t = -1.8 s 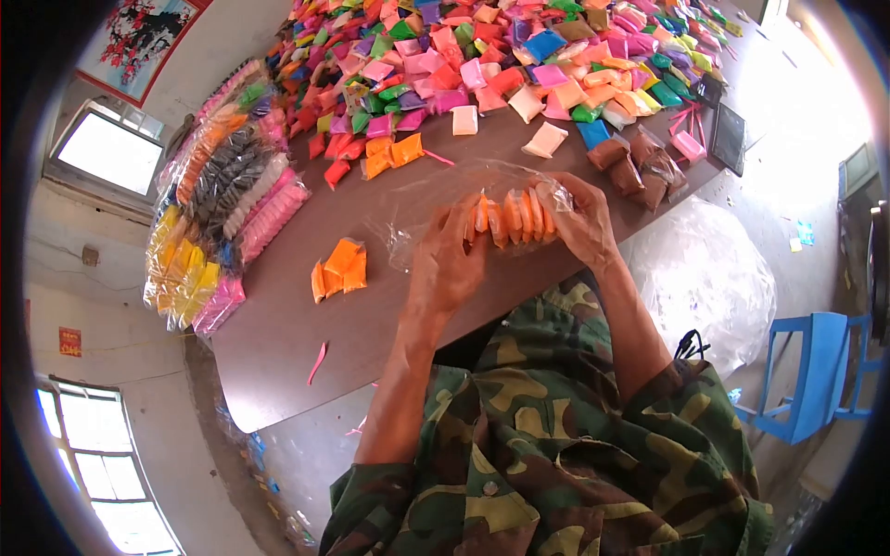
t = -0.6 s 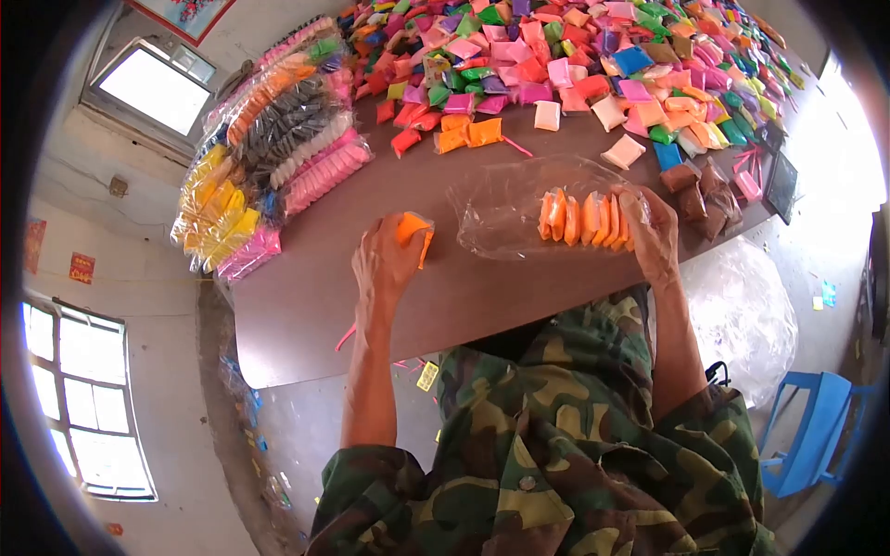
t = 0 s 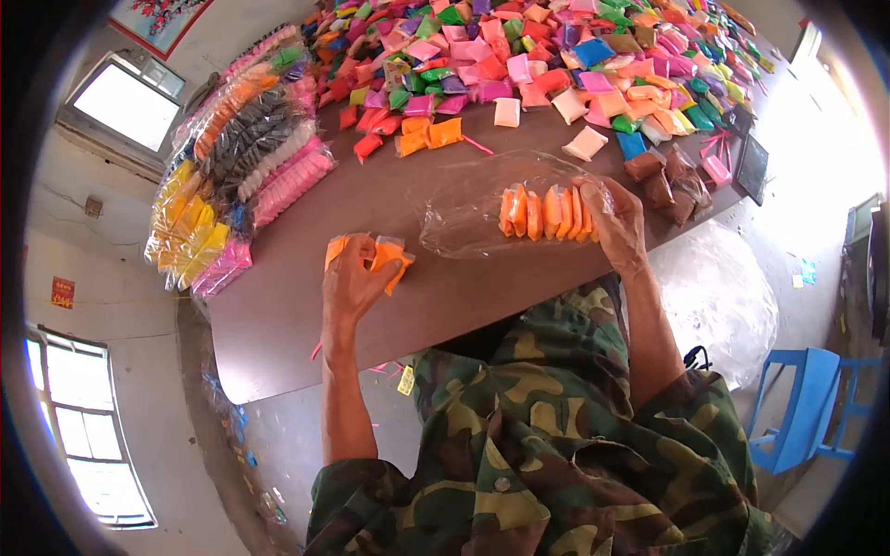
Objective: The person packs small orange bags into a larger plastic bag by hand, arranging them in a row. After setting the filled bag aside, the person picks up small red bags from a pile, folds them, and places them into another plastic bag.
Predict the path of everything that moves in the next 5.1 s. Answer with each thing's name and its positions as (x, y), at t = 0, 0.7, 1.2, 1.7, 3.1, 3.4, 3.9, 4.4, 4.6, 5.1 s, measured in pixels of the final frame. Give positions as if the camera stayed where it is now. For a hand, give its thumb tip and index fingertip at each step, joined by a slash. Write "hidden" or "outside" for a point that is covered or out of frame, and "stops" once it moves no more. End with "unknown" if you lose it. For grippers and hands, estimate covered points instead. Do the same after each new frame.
first pair of small orange packets: (389, 260) (397, 292) (401, 301) (427, 280) (491, 208) stops
second pair of small orange packets: (338, 252) (338, 252) (338, 252) (338, 252) (338, 252) (338, 252) (349, 253) (352, 252) (354, 255) (362, 260)
left hand: (394, 262)/(373, 248) (394, 299)/(379, 269) (399, 304)/(387, 273) (428, 287)/(414, 260) (496, 221)/(483, 190) (488, 233)/(471, 199) (337, 243)/(323, 245) (357, 243)/(337, 249) (344, 243)/(336, 248) (365, 261)/(348, 243)

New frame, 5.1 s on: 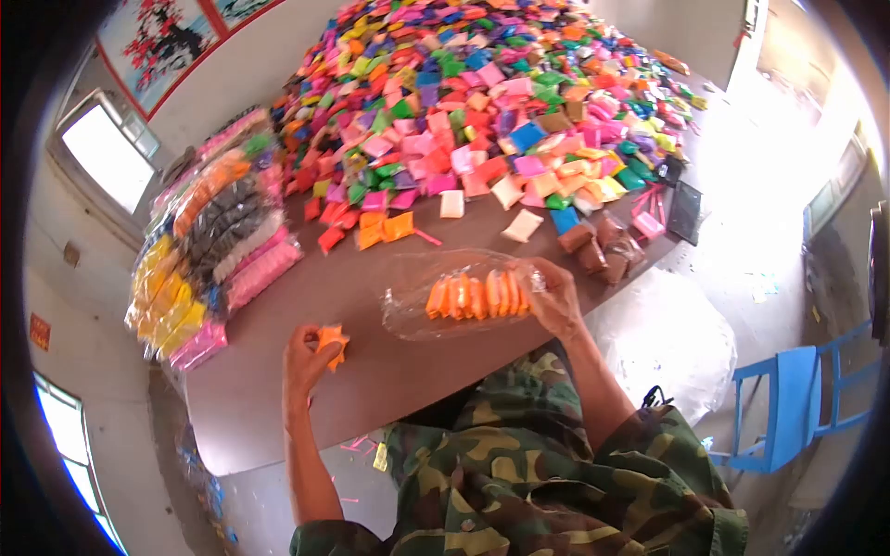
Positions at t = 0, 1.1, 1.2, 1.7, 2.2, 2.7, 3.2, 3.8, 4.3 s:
second pair of small orange packets: (331, 345) (368, 375) (364, 374) (366, 385) (370, 388) (382, 384) (380, 387) (372, 384) (384, 355)
left hand: (334, 346)/(318, 328) (378, 380)/(358, 365) (374, 375)/(355, 361) (367, 380)/(350, 364) (368, 383)/(353, 364) (387, 386)/(377, 373) (384, 386)/(379, 375) (376, 386)/(373, 374) (387, 358)/(376, 342)

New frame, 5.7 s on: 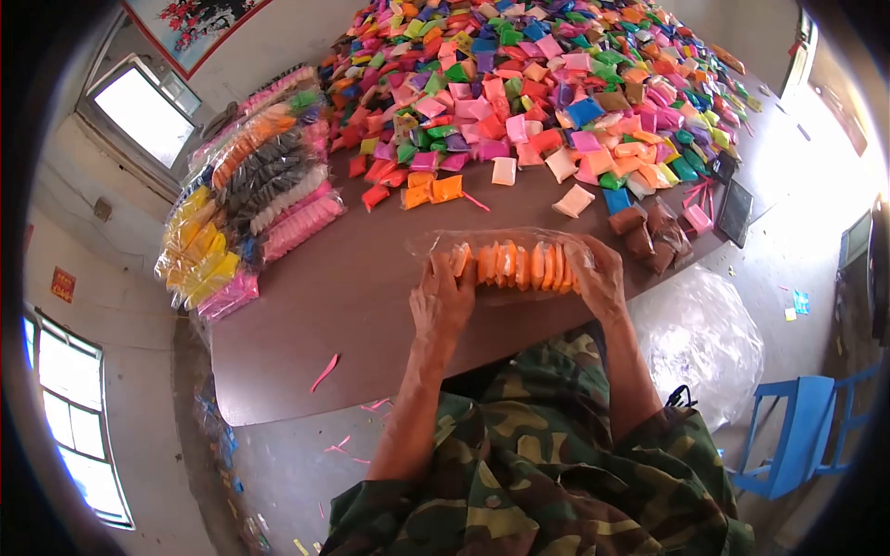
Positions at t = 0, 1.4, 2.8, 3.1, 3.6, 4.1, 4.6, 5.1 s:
clear plastic bag with a row of orange packets: (503, 264) (490, 275) (475, 277) (476, 277) (480, 279) (482, 280) (479, 282) (475, 280)
first pair of small orange packets: (484, 264) (463, 283) (456, 280) stops
second pair of small orange packets: (462, 261) (441, 284) (432, 283) (432, 284) (434, 287) (435, 290) stops
left hand: (468, 264)/(447, 261) (433, 304)/(410, 286) (437, 296)/(422, 269) (431, 305)/(419, 274) (420, 335)/(383, 287) (428, 314)/(406, 275) (418, 338)/(390, 309) (423, 338)/(428, 321)
right hand: (568, 246)/(561, 244) (551, 236)/(538, 244) (538, 249)/(529, 249) (539, 249)/(530, 250) (542, 247)/(532, 251) (546, 235)/(533, 243) (544, 268)/(543, 250) (488, 337)/(479, 314)

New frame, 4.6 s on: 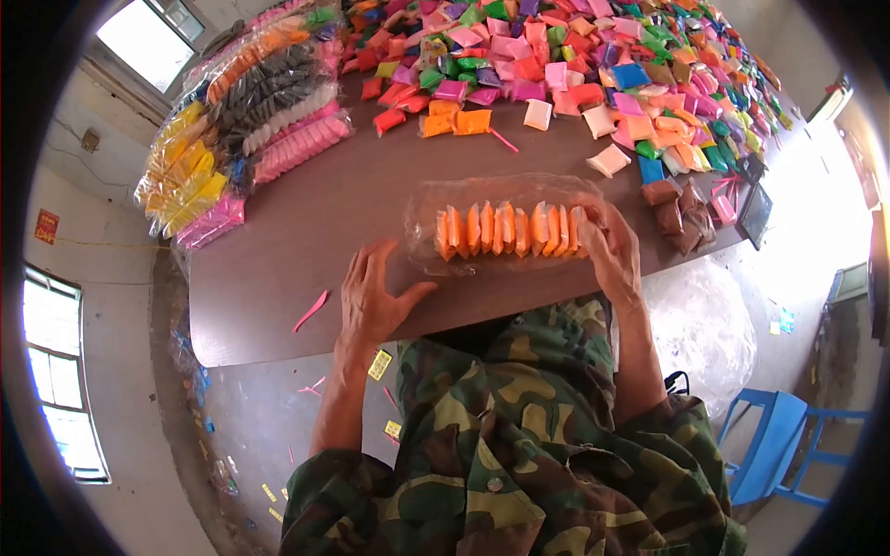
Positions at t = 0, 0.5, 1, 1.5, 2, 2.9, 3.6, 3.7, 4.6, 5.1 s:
clear plastic bag with a row of orange packets: (505, 227) (505, 222) (502, 221) (511, 214) (508, 212) (499, 211) (510, 204) stops
second pair of small orange packets: (451, 232) (450, 230) (442, 239) (448, 222) (446, 229) (446, 216) (455, 200) (454, 200) hidden hidden
left hand: (425, 280)/(398, 244) (432, 281)/(441, 263) (431, 287)/(440, 270) (434, 287)/(442, 276) (447, 278)/(451, 260) (474, 265)/(473, 259) (481, 230)/(481, 220) (477, 228)/(477, 218) (478, 225)/(488, 212) (478, 220)/(489, 210)
right hand: (581, 222)/(578, 204) (516, 289)/(514, 261) (453, 248)/(432, 222) (462, 223)/(447, 212) (462, 239)/(435, 205) (529, 247)/(535, 188) (570, 243)/(582, 192) (571, 236)/(576, 199) (592, 217)/(594, 193) (597, 222)/(594, 212)

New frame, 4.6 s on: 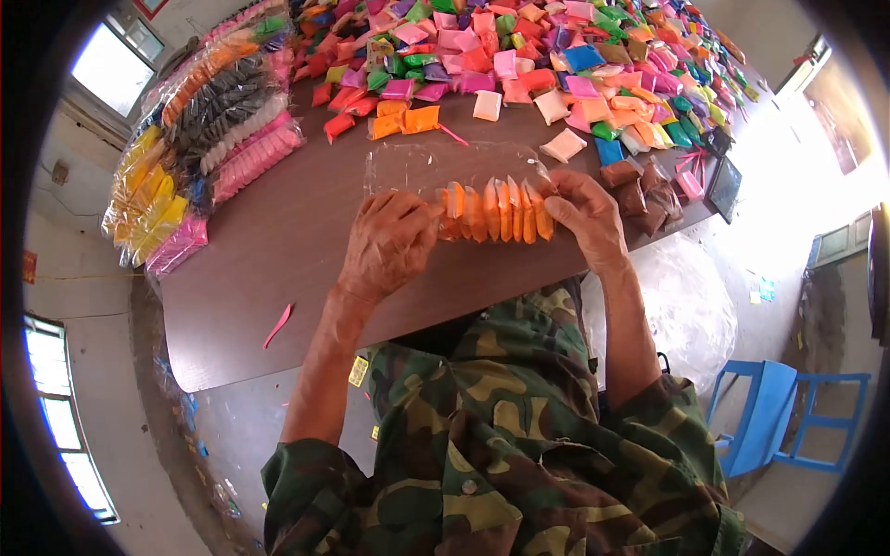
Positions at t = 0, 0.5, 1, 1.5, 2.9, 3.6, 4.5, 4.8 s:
clear plastic bag with a row of orange packets: (460, 203) (459, 201) (462, 198) (464, 189) (454, 184) (456, 191) (458, 195) (454, 187)
second pair of small orange packets: hidden hidden hidden hidden (400, 188) (397, 202) (406, 210) (402, 199)
left hand: (428, 225)/(437, 211) (427, 219)/(437, 209) (426, 203)/(426, 203) (435, 178)/(437, 165) (398, 201)/(395, 167) (386, 239)/(389, 188) (392, 250)/(399, 188) (402, 230)/(406, 165)
right hand: (548, 205)/(547, 180) (554, 210)/(550, 200) (548, 183)/(539, 183) (545, 171)/(550, 174) (505, 182)/(501, 159) (441, 194)/(431, 163) (445, 198)/(436, 180) (440, 195)/(437, 181)

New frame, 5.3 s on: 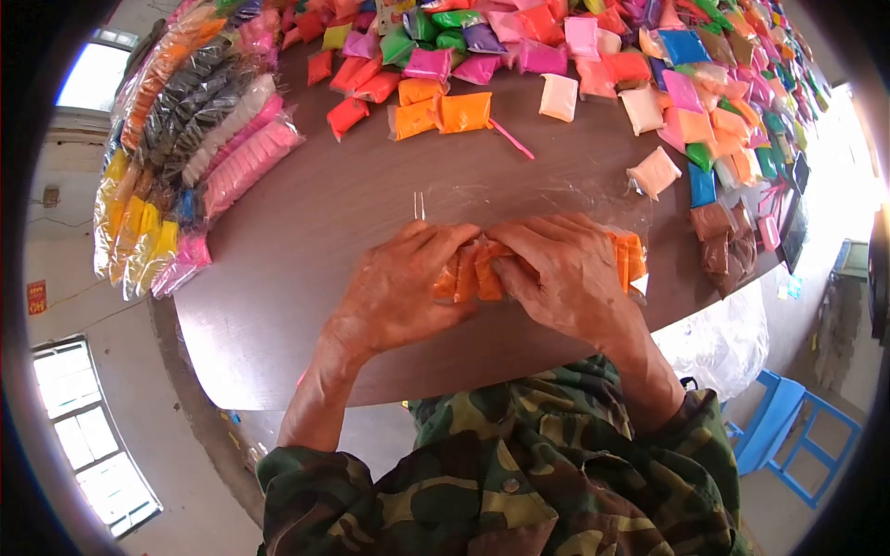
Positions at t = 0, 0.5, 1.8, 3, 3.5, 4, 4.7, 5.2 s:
clear plastic bag with a row of orange packets: (528, 253) (526, 258) (518, 257) (515, 265) (519, 261) (518, 261) (519, 266) (533, 275)
second pair of small orange packets: (455, 274) (452, 272) (445, 282) (453, 280) (454, 275) (451, 277) (452, 298) (453, 311)
left hand: (467, 306)/(468, 239) (433, 287)/(418, 229) (400, 288)/(383, 270) (415, 277)/(394, 255) (440, 301)/(428, 295) (416, 286)/(404, 260) (437, 284)/(431, 269) (440, 297)/(433, 288)
right hand: (508, 260)/(502, 241) (496, 260)/(510, 257) (452, 254)/(432, 237) (515, 251)/(509, 226) (629, 253)/(629, 241) (630, 253)/(628, 244) (630, 256)/(627, 248) (639, 246)/(633, 249)

